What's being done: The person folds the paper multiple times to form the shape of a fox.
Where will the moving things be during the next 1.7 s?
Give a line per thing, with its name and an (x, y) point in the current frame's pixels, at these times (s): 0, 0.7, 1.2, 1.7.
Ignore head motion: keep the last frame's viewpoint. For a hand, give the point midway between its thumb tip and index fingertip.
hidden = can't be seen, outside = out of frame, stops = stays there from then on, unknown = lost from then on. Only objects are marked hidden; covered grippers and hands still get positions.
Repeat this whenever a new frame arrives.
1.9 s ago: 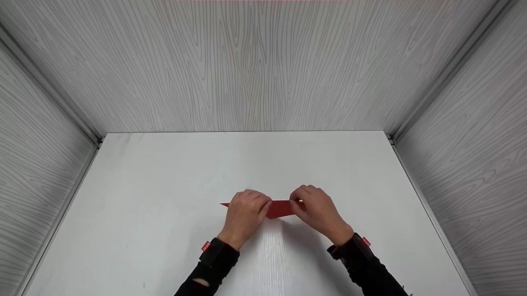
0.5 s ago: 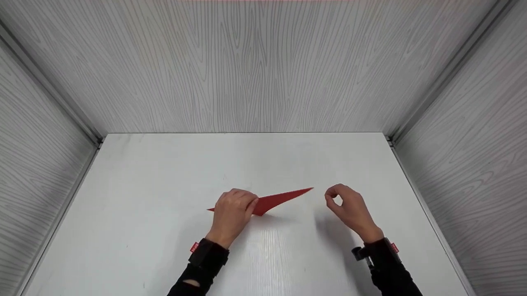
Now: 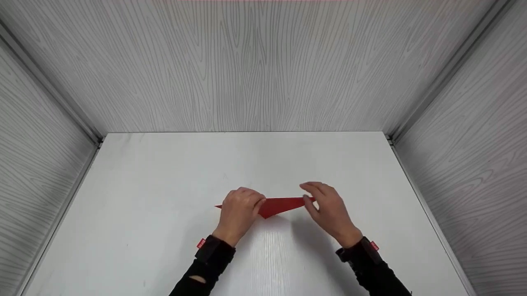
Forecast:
red origami paper: (269, 206) (280, 205) stops
left hand: (262, 195) (278, 193) (278, 195) (266, 194)
right hand: (300, 187) (285, 194) stops

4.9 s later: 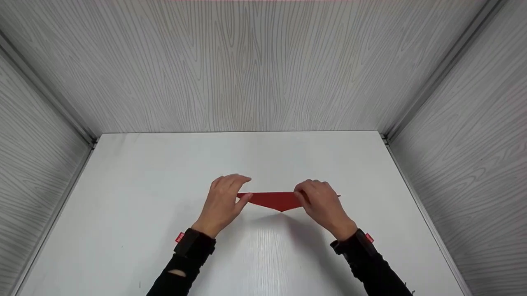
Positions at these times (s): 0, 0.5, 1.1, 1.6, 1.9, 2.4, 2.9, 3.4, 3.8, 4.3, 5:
red origami paper: (281, 201) (272, 202) (270, 213) (270, 216) (269, 216) (270, 217) (270, 215) (273, 210) stops
left hand: (246, 184) (238, 187) (231, 195) (233, 197) (233, 197) (232, 197) (254, 212) stops
right hand: (293, 190) (301, 188) (301, 190) (297, 194) (296, 194) (280, 205) (280, 209) (279, 205) (273, 215) stops

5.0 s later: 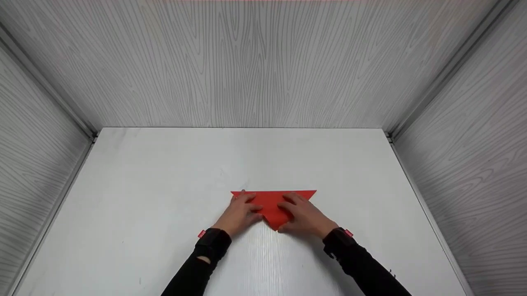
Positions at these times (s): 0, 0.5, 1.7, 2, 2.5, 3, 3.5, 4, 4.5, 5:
right hand: (275, 212) (283, 210) (282, 202) stops

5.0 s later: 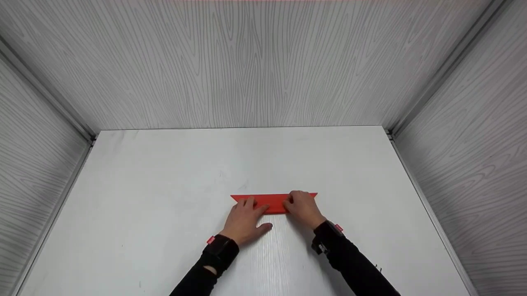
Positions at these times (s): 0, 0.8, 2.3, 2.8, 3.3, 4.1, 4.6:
right hand: (283, 199) (283, 198) (276, 208) (286, 210) (299, 209) (283, 210) (283, 209)

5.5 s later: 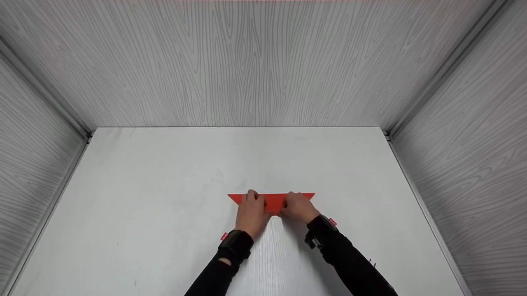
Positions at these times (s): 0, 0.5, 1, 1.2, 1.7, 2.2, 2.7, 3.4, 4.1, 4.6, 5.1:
left hand: (264, 205) (261, 205) (248, 208) (246, 209) (247, 206) (249, 210) (248, 209) (249, 210) (250, 211) (250, 211) (259, 197)
right hand: (280, 207) (280, 208) (279, 210) (278, 210) (279, 209) (279, 209) (268, 211) (271, 211) (289, 211) (300, 211) (299, 210)

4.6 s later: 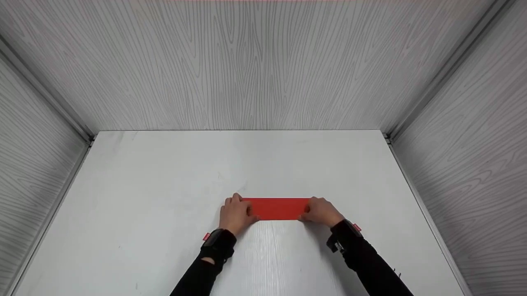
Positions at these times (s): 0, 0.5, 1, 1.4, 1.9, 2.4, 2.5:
left hand: (251, 214) (260, 200) (263, 202) (265, 203) (264, 208) stops

